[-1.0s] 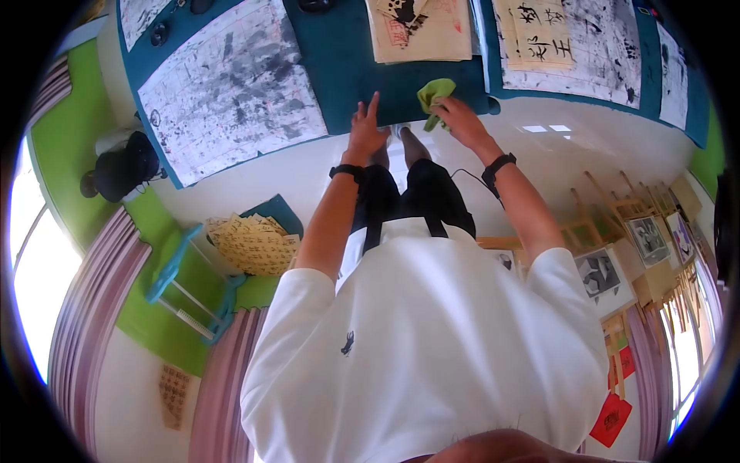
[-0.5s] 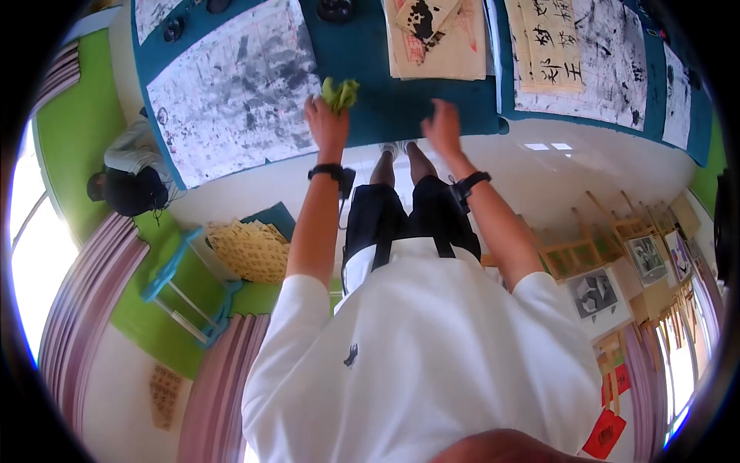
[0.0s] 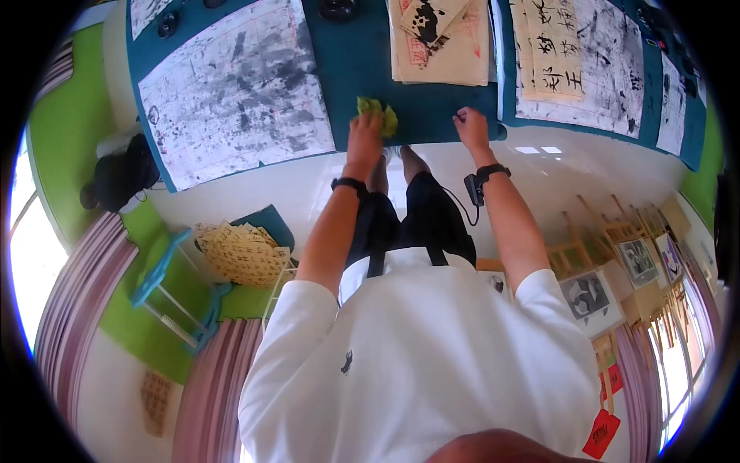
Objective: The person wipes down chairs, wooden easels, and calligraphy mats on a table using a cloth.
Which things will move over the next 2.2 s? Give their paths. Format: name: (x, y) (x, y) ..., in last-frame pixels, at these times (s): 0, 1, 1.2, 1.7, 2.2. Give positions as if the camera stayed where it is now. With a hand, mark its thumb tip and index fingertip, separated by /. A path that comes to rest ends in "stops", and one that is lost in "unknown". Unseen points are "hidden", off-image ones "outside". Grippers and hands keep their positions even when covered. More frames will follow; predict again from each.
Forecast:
green cleaning cloth: (377, 116) (373, 135) (347, 88) (420, 120) (366, 115)
left hand: (374, 135)/(380, 112) (368, 144)/(367, 129) (354, 104)/(348, 92) (419, 139)/(420, 127) (371, 126)/(363, 110)
right hand: (454, 116)/(458, 114) (441, 129)/(449, 126) stops

